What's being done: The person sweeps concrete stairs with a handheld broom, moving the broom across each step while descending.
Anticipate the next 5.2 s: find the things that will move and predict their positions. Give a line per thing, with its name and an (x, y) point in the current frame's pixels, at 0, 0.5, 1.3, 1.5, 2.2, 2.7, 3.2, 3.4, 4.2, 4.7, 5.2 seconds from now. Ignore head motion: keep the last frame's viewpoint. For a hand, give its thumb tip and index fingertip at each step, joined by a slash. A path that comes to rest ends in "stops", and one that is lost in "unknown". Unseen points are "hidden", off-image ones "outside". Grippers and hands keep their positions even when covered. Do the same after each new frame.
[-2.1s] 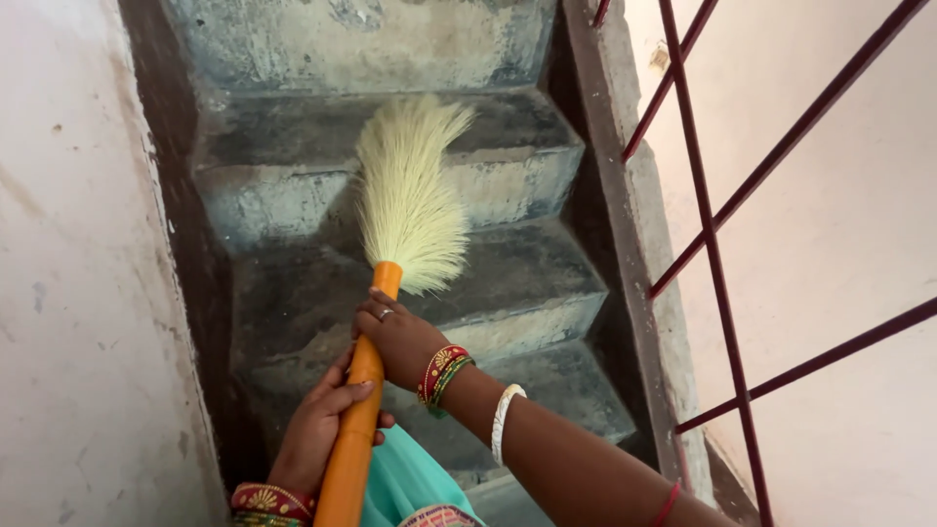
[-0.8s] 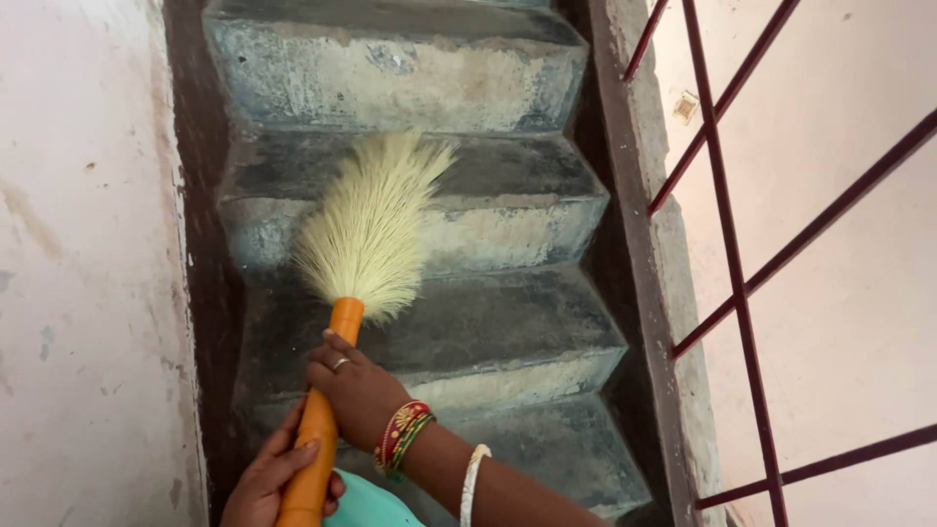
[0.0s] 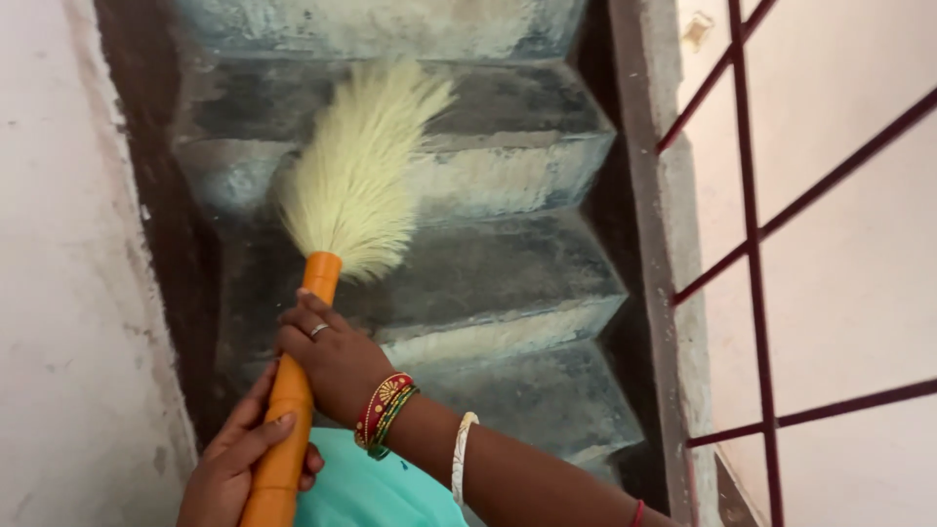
broom with orange handle and pale yellow bristles: (321, 271) (432, 263) (416, 266) (401, 266) (430, 269) (306, 293) (445, 267) (414, 265) (448, 260) (312, 282) (468, 265)
left hand: (287, 411)/(286, 367) (403, 381)/(394, 339) (388, 392)/(376, 346) (372, 402)/(362, 351) (402, 397)/(389, 346) (271, 449)/(265, 394) (410, 390)/(402, 347) (376, 397)/(371, 350) (413, 381)/(405, 335) (262, 439)/(262, 378) (428, 378)/(420, 331)
right hand: (301, 367)/(285, 343) (405, 343)/(394, 318) (394, 350)/(381, 325) (378, 355)/(365, 330) (407, 355)/(396, 330) (290, 407)/(272, 374) (419, 351)/(411, 320) (388, 353)/(379, 330) (424, 343)/(411, 317) (292, 389)/(275, 358) (439, 341)/(430, 313)

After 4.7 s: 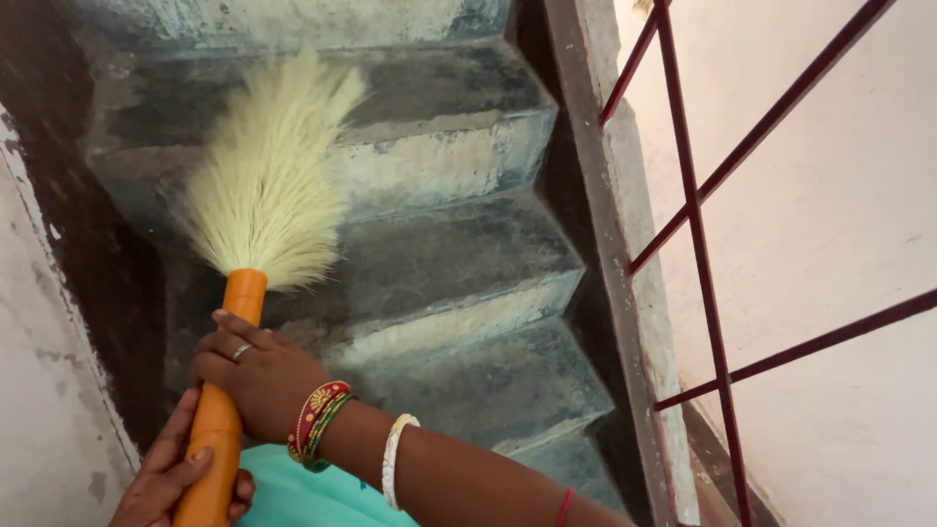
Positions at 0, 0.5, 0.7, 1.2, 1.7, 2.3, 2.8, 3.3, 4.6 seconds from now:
broom with orange handle and pale yellow bristles: (244, 288) (404, 256) (370, 256) (387, 250) (402, 238) (453, 213) (473, 249) (521, 245) (250, 333)
left hand: (207, 452)/(206, 391) (369, 373)/(363, 328) (324, 390)/(323, 339) (358, 366)/(352, 323) (346, 359)/(368, 319) (411, 258)/(437, 252) (448, 322)/(480, 337) (520, 330)/(554, 339) (306, 435)/(359, 411)
right hand: (227, 399)/(204, 370) (381, 335)/(368, 309) (344, 341)/(331, 315) (369, 326)/(356, 303) (402, 325)/(369, 281) (425, 282)/(422, 271) (457, 323)/(494, 272) (520, 327)/(551, 272) (297, 460)/(319, 379)

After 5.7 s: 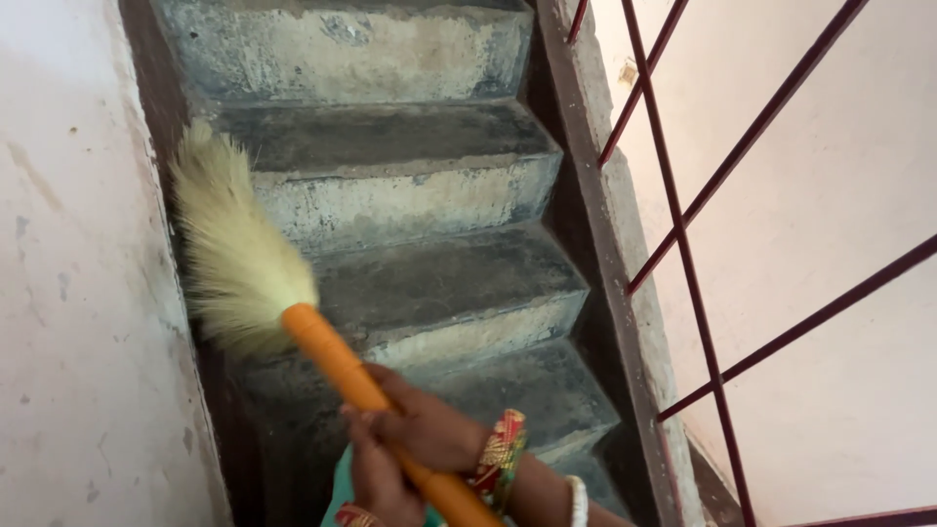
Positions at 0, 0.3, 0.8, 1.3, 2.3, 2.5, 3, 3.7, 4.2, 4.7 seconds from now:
broom with orange handle and pale yellow bristles: (307, 324) (420, 289) (354, 304) (435, 272) (446, 268) (386, 295) (512, 267) (477, 250) (408, 231) (520, 220)
left hand: (344, 410)/(391, 390) (446, 371)/(481, 404) (388, 392)/(427, 385) (463, 349)/(494, 377) (465, 352)/(487, 351) (414, 382)/(446, 376) (539, 345)/(564, 358) (487, 328)/(506, 335) (430, 318)/(453, 313) (525, 295)/(540, 308)
right hand: (366, 412)/(364, 360) (466, 376)/(460, 347) (403, 388)/(404, 351) (472, 348)/(473, 327) (481, 372)/(469, 347) (443, 374)/(439, 345) (555, 344)/(542, 330) (515, 316)/(509, 303) (446, 311)/(446, 290) (541, 278)/(537, 273)

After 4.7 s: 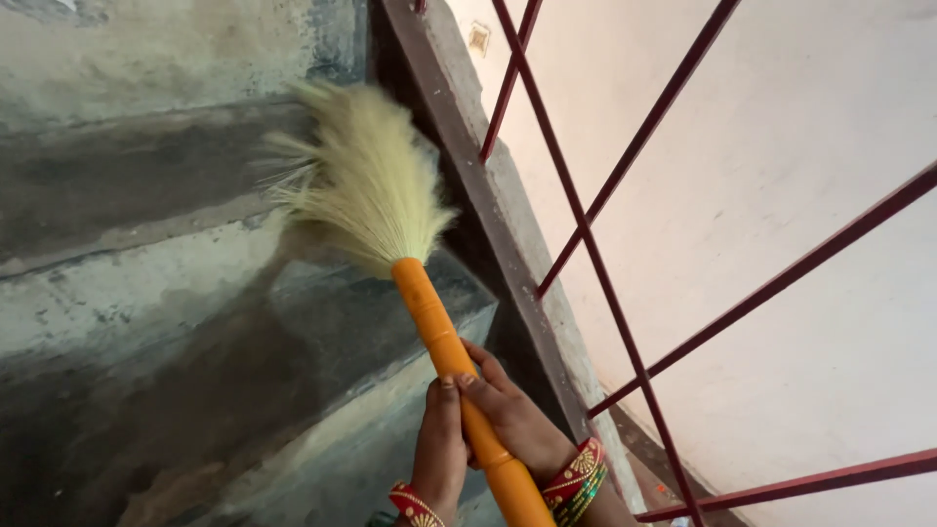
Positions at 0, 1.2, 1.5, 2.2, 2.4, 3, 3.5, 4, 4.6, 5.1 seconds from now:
broom with orange handle and pale yellow bristles: (413, 278) (361, 275) (408, 287) (340, 320) (387, 312) (289, 323) (237, 343) (370, 312) (255, 358) (338, 323)
left hand: (441, 378)/(461, 379) (412, 380)/(425, 375) (442, 403)/(457, 400) (392, 416)/(419, 407) (436, 402)/(455, 405) (353, 415)/(374, 400) (311, 421)/(335, 405) (424, 394)/(439, 388) (328, 419)/(352, 404) (404, 398)/(422, 388)
right hand: (464, 370)/(451, 348) (425, 377)/(416, 364) (467, 396)/(450, 376) (416, 444)/(399, 408) (447, 421)/(431, 397) (370, 424)/(352, 407) (338, 473)/(324, 435) (444, 417)/(424, 400) (352, 470)/(341, 436) (402, 437)/(388, 409)

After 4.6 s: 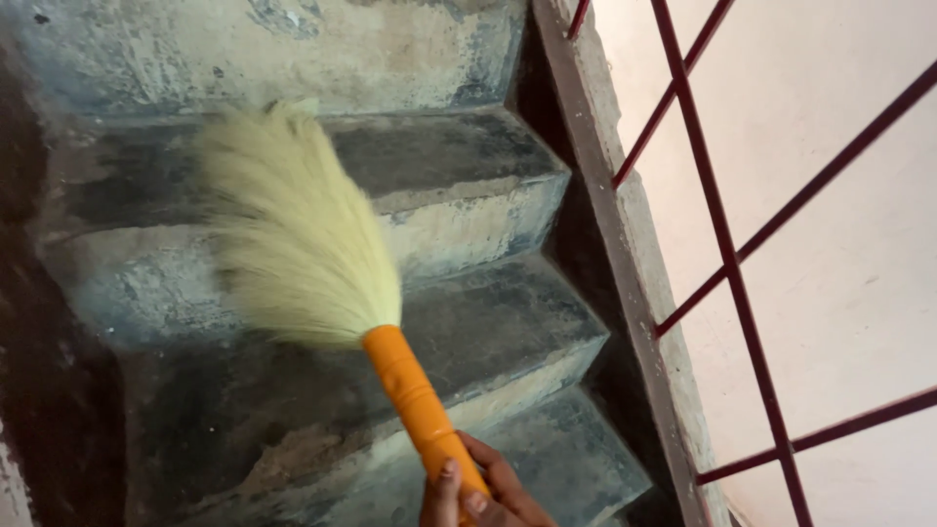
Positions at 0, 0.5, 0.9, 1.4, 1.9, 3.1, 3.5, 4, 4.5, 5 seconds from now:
broom with orange handle and pale yellow bristles: (389, 347) (470, 327) (390, 338) (432, 323) (457, 324) (394, 308) (319, 400) (315, 441) (309, 474) (312, 471)
left hand: (448, 421)/(466, 411) (530, 415)/(541, 409) (471, 415)/(485, 403) (494, 414)/(510, 403) (509, 435)/(527, 414) (387, 377)/(419, 390) (270, 516)/(315, 524) outside outside outside
right hand: (475, 478)/(456, 441) (530, 456)/(507, 423) (479, 462)/(455, 430) (504, 452)/(484, 417) (541, 446)/(517, 418) (409, 389)/(409, 365) outside/(302, 477) outside outside outside

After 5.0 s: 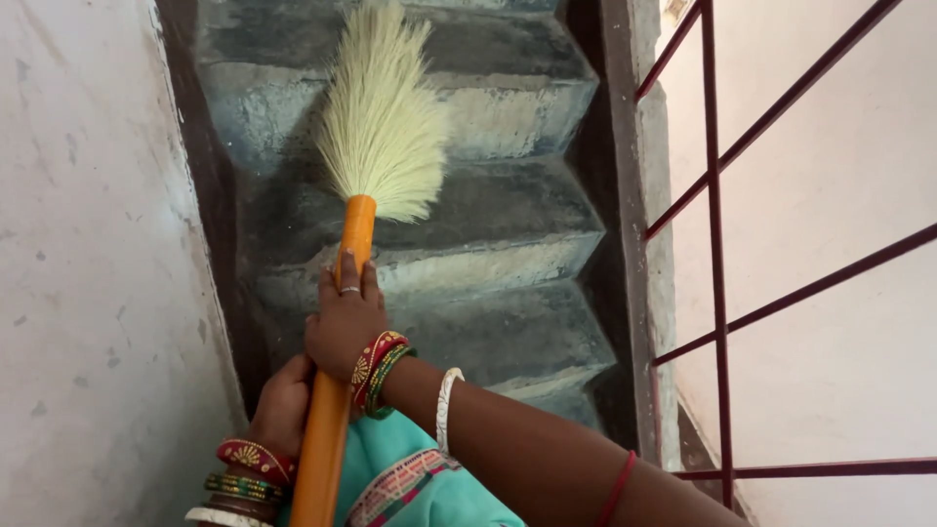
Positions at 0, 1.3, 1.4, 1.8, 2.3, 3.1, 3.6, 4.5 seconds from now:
broom with orange handle and pale yellow bristles: (359, 217) (392, 218) (402, 222) (335, 212) (445, 217) (475, 289) (346, 329) (334, 318)
left hand: (316, 345)/(353, 347) (360, 309)/(388, 341) (368, 308)/(394, 340) (309, 322)/(350, 341) (404, 280)/(429, 306) (448, 332)/(452, 355) (322, 391)/(350, 425) (309, 370)/(336, 407)
right hand: (312, 318)/(330, 264) (367, 278)/(395, 231) (378, 284)/(410, 239) (314, 287)/(339, 222) (414, 269)/(454, 225) (464, 328)/(482, 312) (331, 375)/(363, 343) (323, 351)/(353, 322)

